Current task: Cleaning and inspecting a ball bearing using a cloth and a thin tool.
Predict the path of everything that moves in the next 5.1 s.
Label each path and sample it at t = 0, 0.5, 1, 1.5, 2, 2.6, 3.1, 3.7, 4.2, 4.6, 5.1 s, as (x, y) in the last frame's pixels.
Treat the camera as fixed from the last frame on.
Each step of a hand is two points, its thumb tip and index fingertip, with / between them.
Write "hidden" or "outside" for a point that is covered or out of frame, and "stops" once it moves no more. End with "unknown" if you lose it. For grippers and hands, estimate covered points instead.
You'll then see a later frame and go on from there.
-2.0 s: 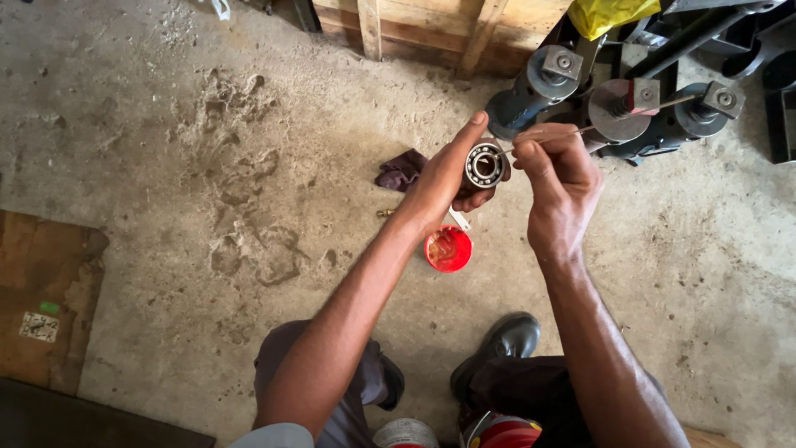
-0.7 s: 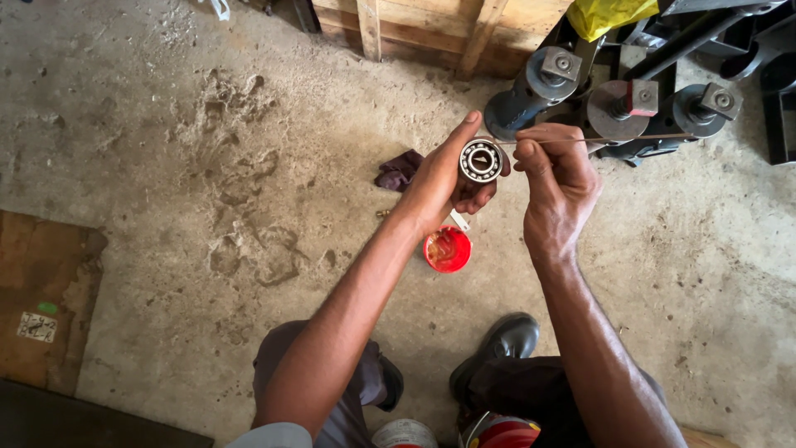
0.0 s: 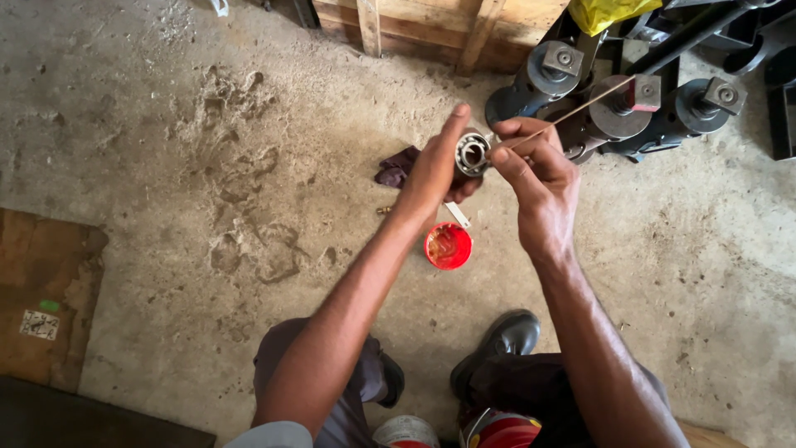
steel ball bearing: (471, 153) (468, 157) (450, 137) (445, 142) (434, 177) (425, 183) (409, 155) (416, 156) (422, 152) (416, 130) (427, 93)
long thin stick: (560, 119) hidden hidden hidden hidden hidden hidden (393, 238) stops
flat metal strip: (456, 214) (456, 214) (456, 214) (456, 214) (453, 213) (450, 211) (469, 287) (465, 224) (458, 234) (479, 220) (516, 110)
red grease cup: (448, 246) (448, 246) (448, 246) (448, 246) (448, 246) (448, 246) (448, 246) (456, 206) (428, 198) stops
left hand: (460, 108)/(478, 165) (452, 113)/(479, 167) (426, 99)/(467, 140) (421, 107)/(461, 141) (412, 144)/(448, 179) (407, 152)/(440, 183) (403, 132)/(413, 159) (416, 130)/(417, 160) (420, 127)/(423, 159) (407, 104)/(422, 135) (394, 80)/(421, 67)
right hand: (500, 155)/(498, 157) (527, 136)/(523, 138) (460, 189)/(459, 182) (397, 265)/(399, 264) (416, 240)/(420, 237) (454, 220)/(459, 215) (470, 287)/(465, 284) (472, 246)/(466, 238) (465, 253)/(451, 245) (484, 224)/(473, 222) (533, 122)/(507, 128)

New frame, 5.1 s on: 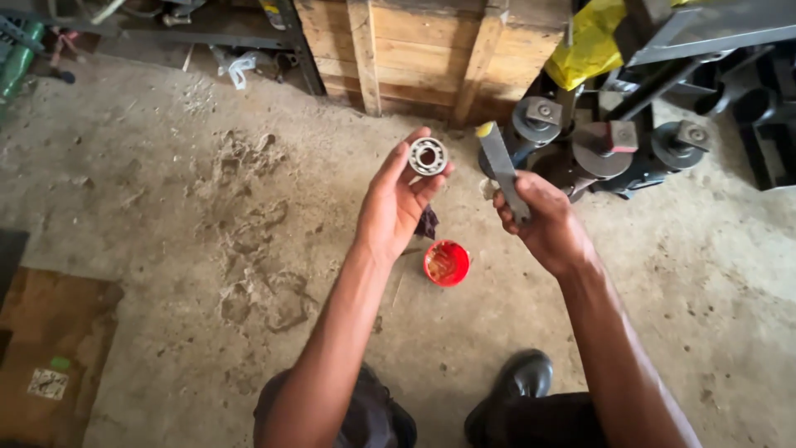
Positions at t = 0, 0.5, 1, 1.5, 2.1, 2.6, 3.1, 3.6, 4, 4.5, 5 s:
steel ball bearing: (428, 157) (427, 147) (422, 160) (433, 151) (452, 152) (440, 144) (451, 140) (448, 132) (450, 133) (445, 136) (447, 140)
flat metal strip: (502, 172) (479, 165) (484, 163) (479, 166) (494, 164) (490, 151) (486, 147) (480, 145) (479, 147) (479, 162) (483, 153)
left hand: (398, 147)/(422, 134) (406, 154)/(425, 125) (409, 146)/(430, 125) (422, 178)/(433, 122) (442, 172)/(450, 121) (429, 159)/(441, 126) (433, 151)/(447, 122) (435, 149)/(440, 108) (442, 155)/(442, 111) (445, 159)/(439, 114) (444, 162)/(441, 119)
right hand: (527, 179)/(505, 184) (511, 182)/(494, 180) (506, 180)/(490, 165) (504, 182)/(485, 170) (515, 181)/(498, 168) (503, 182)/(486, 169) (505, 180)/(496, 160) (503, 181)/(499, 156) (502, 182)/(499, 156) (511, 187)/(503, 167) (505, 182)/(497, 167)

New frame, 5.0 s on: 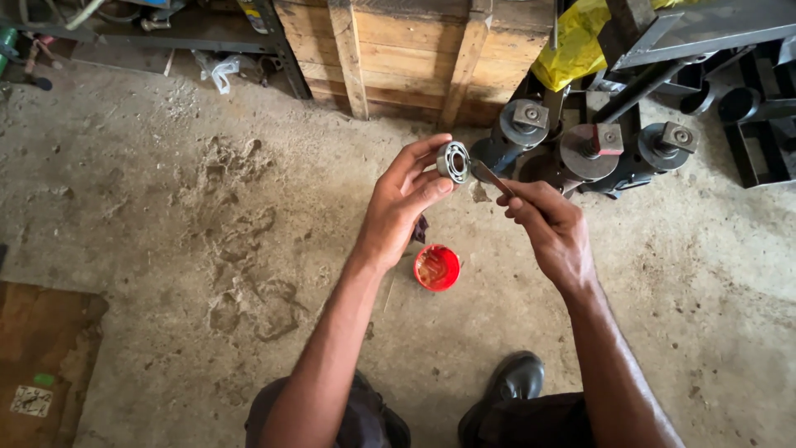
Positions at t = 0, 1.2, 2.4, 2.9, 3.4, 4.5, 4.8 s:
steel ball bearing: (454, 162) (456, 163) (450, 159) (447, 157) (449, 161) (436, 159) (445, 170)
flat metal strip: (498, 183) (498, 183) (492, 184) (503, 188) (494, 189) (505, 195) (466, 260)
left hand: (452, 186)/(447, 139) (450, 180)/(451, 141) (426, 165)/(446, 131) (426, 163)/(441, 135) (431, 165)/(441, 139) (419, 159)/(428, 140) (426, 170)/(436, 150)
right hand: (513, 202)/(503, 186) (515, 205)/(506, 185) (506, 205)/(498, 180) (506, 207)/(512, 179) (504, 208)/(508, 182) (509, 213)/(509, 197) (475, 265)/(470, 257)

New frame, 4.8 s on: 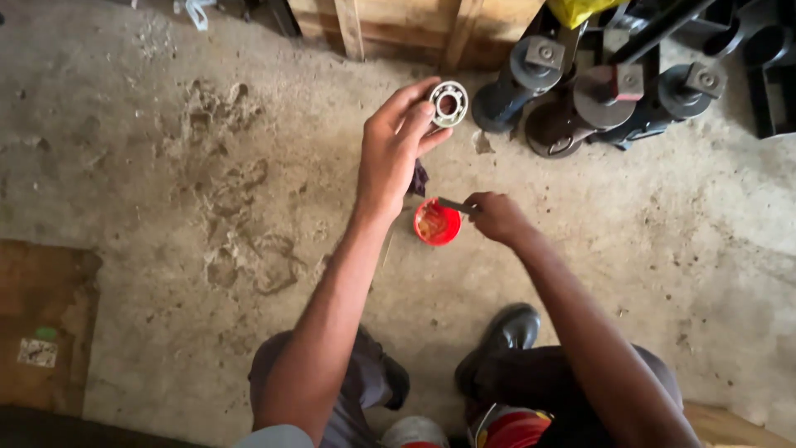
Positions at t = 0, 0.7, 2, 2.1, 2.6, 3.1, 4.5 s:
steel ball bearing: (448, 105) (436, 102) (428, 93) (428, 94) (432, 97) (437, 99) (443, 90)
flat metal strip: (463, 208) (437, 235) (502, 128) (501, 129) (499, 117) (491, 124) (501, 131)
left hand: (427, 105)/(437, 81) (417, 105)/(426, 83) (404, 91)/(414, 74) (404, 93)/(413, 75) (412, 90)/(419, 75) (418, 91)/(424, 77) (424, 88)/(426, 70)
right hand: (472, 213)/(466, 205) (447, 241)/(442, 236) (523, 139)/(510, 133) (523, 140)/(508, 135) (527, 143)/(513, 123) (523, 147)/(506, 128) (528, 154)/(513, 134)

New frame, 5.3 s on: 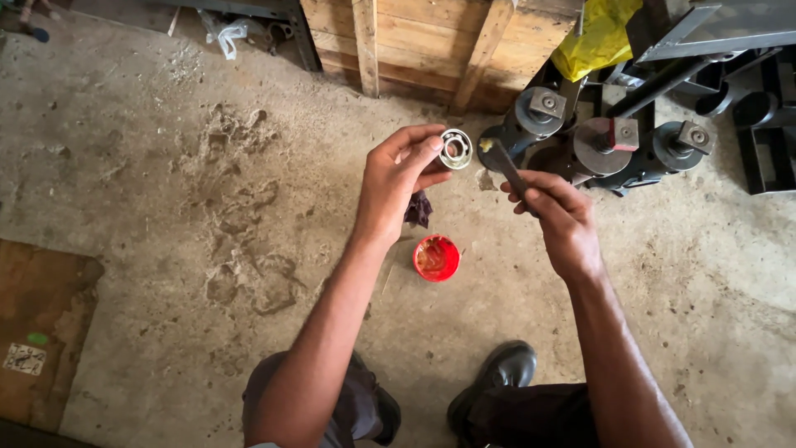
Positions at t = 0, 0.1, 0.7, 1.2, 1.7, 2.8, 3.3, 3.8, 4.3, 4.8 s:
steel ball bearing: (454, 148) (457, 150) (453, 151) (447, 153) (450, 158) (446, 167) (443, 162) (440, 151) (442, 148) (446, 142)
flat metal strip: (510, 173) (509, 173) (498, 171) (503, 176) (496, 177) (494, 185) (500, 180) (480, 186) (492, 185) (479, 187)
left hand: (436, 140)/(443, 129) (437, 140)/(446, 131) (434, 141)/(445, 133) (432, 143)/(437, 133) (438, 149)/(444, 139) (442, 158)/(443, 149) (439, 155)/(439, 142) (433, 147)/(433, 132) (434, 147)/(432, 130) (439, 149)/(433, 125)
right hand: (531, 194)/(517, 177) (527, 194)/(514, 176) (519, 195)/(508, 176) (526, 191)/(512, 178) (518, 197)/(505, 181) (518, 207)/(503, 188) (520, 205)/(508, 190) (503, 212)/(490, 192) (515, 209)/(502, 192) (498, 212)/(488, 192)

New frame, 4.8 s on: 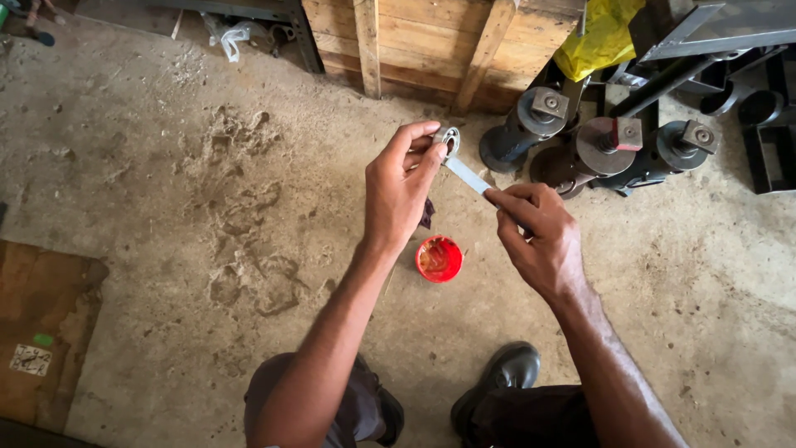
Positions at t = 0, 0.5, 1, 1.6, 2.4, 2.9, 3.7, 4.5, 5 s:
steel ball bearing: (449, 142) (451, 144) (443, 155) (440, 168) (435, 148) (443, 144) (458, 172) (451, 143) (456, 138)
flat metal strip: (483, 188) (482, 189) (498, 178) (496, 197) (501, 190) (489, 183) (521, 176) (510, 182) (499, 181)
left hand: (442, 149)/(436, 125) (445, 151)/(438, 128) (430, 145)/(434, 134) (437, 152)/(437, 154) (429, 145)/(426, 129) (433, 144)/(427, 127) (449, 169)/(455, 151) (435, 149)/(436, 127) (438, 149)/(439, 122)
right hand: (502, 214)/(491, 193) (504, 217)/(493, 195) (525, 204)/(513, 185) (518, 216)/(505, 200) (525, 206)/(506, 191) (515, 210)/(502, 190) (541, 195)/(524, 175) (528, 202)/(515, 183) (513, 203)/(505, 183)

